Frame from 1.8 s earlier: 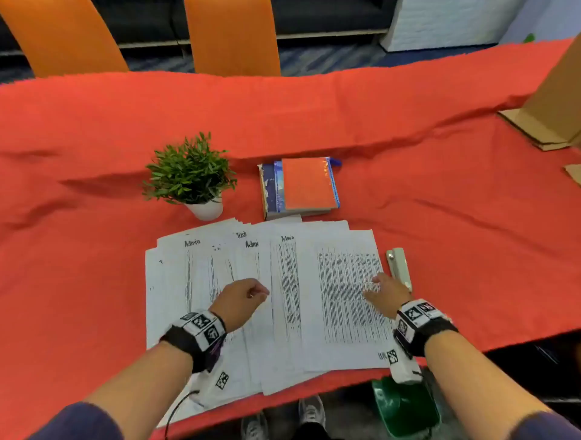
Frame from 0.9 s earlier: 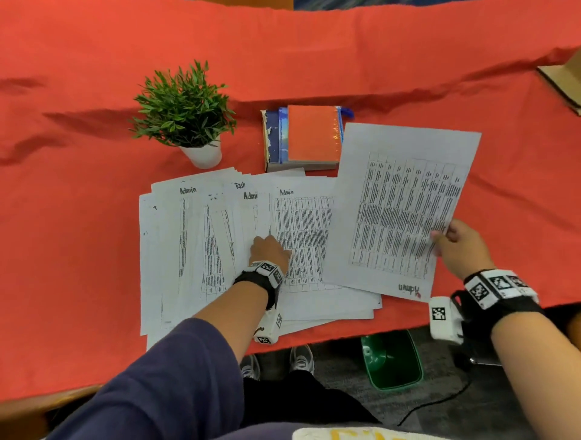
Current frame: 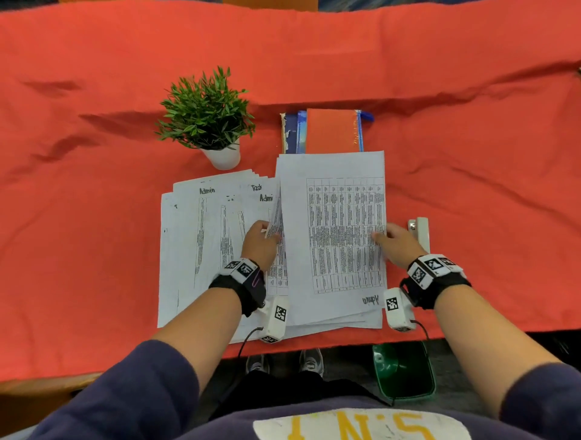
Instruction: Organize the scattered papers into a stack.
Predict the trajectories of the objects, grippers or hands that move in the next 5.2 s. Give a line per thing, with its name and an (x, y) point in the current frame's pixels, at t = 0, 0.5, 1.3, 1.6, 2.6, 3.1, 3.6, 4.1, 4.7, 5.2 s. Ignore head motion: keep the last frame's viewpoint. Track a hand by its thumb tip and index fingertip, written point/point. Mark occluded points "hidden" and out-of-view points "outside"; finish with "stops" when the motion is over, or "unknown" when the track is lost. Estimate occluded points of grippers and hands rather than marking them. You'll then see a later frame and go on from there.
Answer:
paper stack headed "Admin": (334, 236) (341, 238) (390, 222) (346, 227) (395, 225) (354, 226) (335, 237) (376, 233) (376, 233) (380, 231)
left hand: (276, 232)/(274, 227) (291, 229)/(297, 228) (289, 231)/(288, 226) (302, 221)/(295, 216) (292, 245)/(265, 240) (286, 239)/(282, 223) (284, 229)/(293, 229) (272, 256)/(253, 240) (277, 253)/(260, 244) (269, 249)/(253, 240)
right hand: (373, 230)/(371, 231) (376, 231)/(376, 226) (415, 234)/(413, 222) (376, 229)/(380, 216) (416, 246)/(428, 243) (373, 245)/(375, 238) (366, 242)/(370, 226) (406, 245)/(405, 230) (407, 244)/(405, 228) (411, 245)/(409, 226)

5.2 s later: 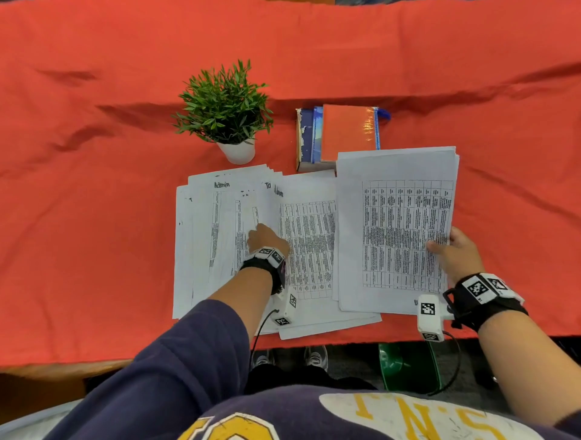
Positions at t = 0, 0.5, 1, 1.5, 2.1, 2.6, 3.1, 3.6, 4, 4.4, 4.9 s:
paper stack headed "Admin": (396, 230) (411, 216) (393, 219) (337, 231) (416, 225) (380, 225) (355, 231) (419, 222) (410, 225) stops
left hand: (283, 245)/(267, 235) (288, 228)/(288, 232) (276, 227)/(280, 217) (286, 209)/(288, 208) (292, 249)/(268, 233) (288, 232)/(285, 222) (300, 236)/(302, 230) (275, 258)/(261, 241) (282, 245)/(279, 245) (277, 254)/(275, 241) (286, 251)/(268, 225)
right hand: (427, 245)/(426, 226) (436, 233)/(439, 218) (423, 236)/(421, 216) (372, 228)/(369, 217) (444, 238)/(441, 224) (409, 239)/(405, 229) (387, 233)/(389, 225) (442, 246)/(444, 230) (429, 242)/(433, 233) stops

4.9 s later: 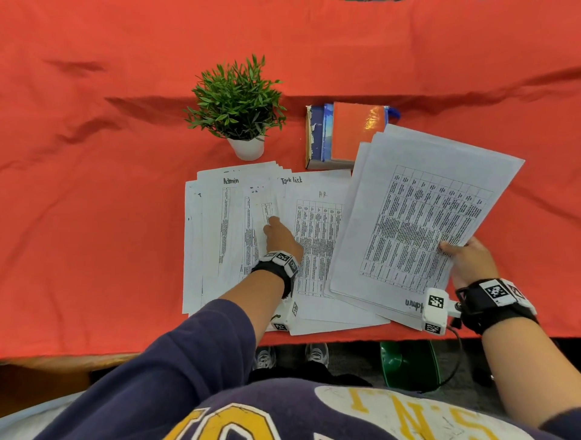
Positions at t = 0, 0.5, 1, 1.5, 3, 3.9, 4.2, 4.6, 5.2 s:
paper stack headed "Admin": (418, 227) (361, 218) (330, 220) (403, 227) (329, 209) (298, 191) (292, 190) (272, 147) (298, 188)
left hand: (295, 248)/(278, 222) (275, 216)/(280, 204) (280, 217)/(289, 200) (291, 244)/(268, 230) (276, 217)/(279, 202) (253, 186)/(241, 183) (248, 182)/(238, 167) (217, 142)/(211, 141) (211, 196)/(205, 182)
right hand: (437, 244)/(441, 231) (395, 231)/(391, 212) (361, 228)/(362, 211) (421, 246)/(426, 235) (362, 221)/(359, 203) (316, 191)/(317, 176) (316, 193)/(323, 175) (334, 206)/(339, 200) (363, 200)/(366, 190)

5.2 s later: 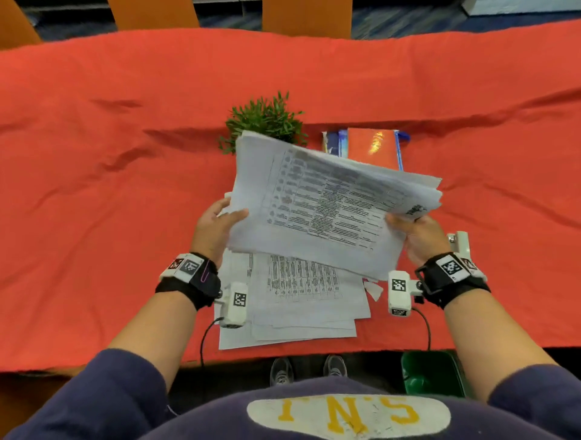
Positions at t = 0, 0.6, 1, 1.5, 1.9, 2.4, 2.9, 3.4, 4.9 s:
paper stack headed "Admin": (325, 204) (314, 226) (316, 226) (316, 231) (315, 229) (316, 226) (313, 237) (314, 203) (326, 210)
left hand: (249, 212)/(242, 200) (263, 229)/(257, 219) (260, 213)/(250, 212) (243, 201)/(248, 219) (244, 200)/(249, 213) (255, 219)/(252, 211) (261, 241)/(254, 223) (274, 196)/(272, 195) (275, 197)/(277, 184)
right hand: (385, 213)/(387, 204) (359, 232)/(361, 220) (362, 227)/(366, 212) (389, 201)/(389, 212) (407, 199)/(383, 208) (372, 232)/(375, 219) (363, 244)/(365, 229) (362, 190)/(397, 136) (340, 217)/(348, 200)

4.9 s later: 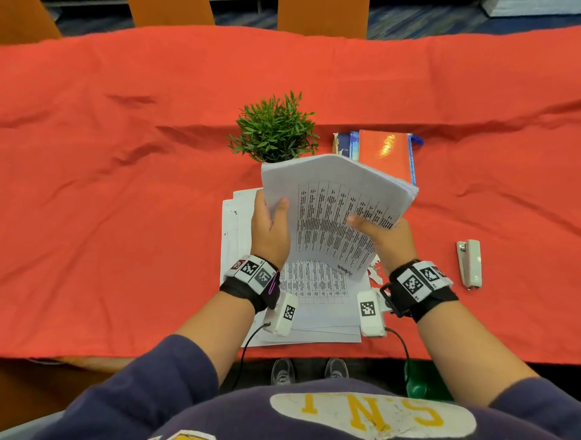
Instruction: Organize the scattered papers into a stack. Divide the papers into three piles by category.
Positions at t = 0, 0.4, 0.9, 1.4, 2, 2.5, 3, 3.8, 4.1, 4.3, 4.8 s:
paper stack headed "Admin": (334, 213) (335, 222) (339, 215) (240, 224) (155, 265) (150, 268) stops
paper stack headed "Task list": (318, 283) (318, 283) (318, 283) (318, 283) (293, 264) (327, 252) (387, 249) (368, 240) (344, 240) (330, 244) (365, 238)
left hand: (284, 199)/(286, 186) (278, 218)/(281, 200) (290, 231)/(291, 216) (201, 236)/(198, 228) (112, 275)/(108, 272) (211, 245)/(212, 239) (291, 268)/(268, 254) (281, 255)/(273, 253) (285, 248)/(283, 237) (289, 248)/(287, 235) (277, 260)/(264, 255)
right hand: (349, 221)/(357, 204) (346, 229)/(355, 210) (351, 233)/(360, 219) (327, 232)/(332, 237) (352, 274)/(371, 262) (387, 266)/(388, 255) (419, 253)/(421, 250) (393, 242)/(389, 239) (368, 243)/(365, 241) (358, 242)/(357, 238) (398, 249)/(398, 240)

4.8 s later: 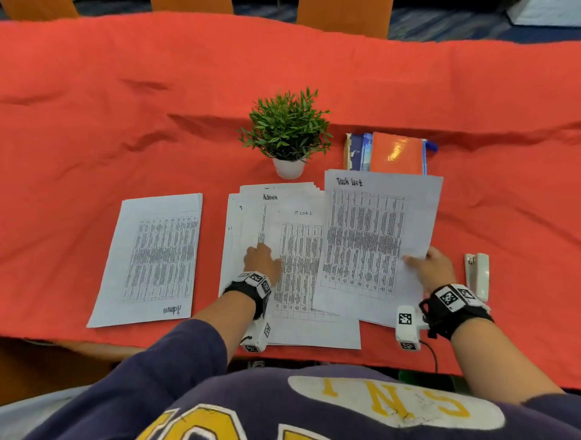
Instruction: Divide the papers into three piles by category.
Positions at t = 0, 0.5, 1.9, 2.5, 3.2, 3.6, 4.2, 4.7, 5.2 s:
paper stack headed "Task list": (374, 245) (406, 233) (411, 243) (417, 244) (417, 243) (398, 236) (316, 232) (316, 248) (365, 250)
left hand: (280, 259)/(267, 253) (273, 250)/(272, 247) (272, 257)/(277, 256) (279, 260)/(280, 252) (277, 256)/(281, 254) (255, 234)/(249, 220) (267, 235)/(273, 226) (282, 241)/(277, 219) (258, 271)/(237, 247)
right hand: (404, 257)/(406, 248) (422, 251)/(429, 244) (431, 265)/(434, 254) (438, 262)/(439, 253) (439, 260)/(440, 251) (414, 253)/(416, 243) (353, 235)/(352, 221) (359, 261)/(360, 245) (404, 273)/(404, 255)

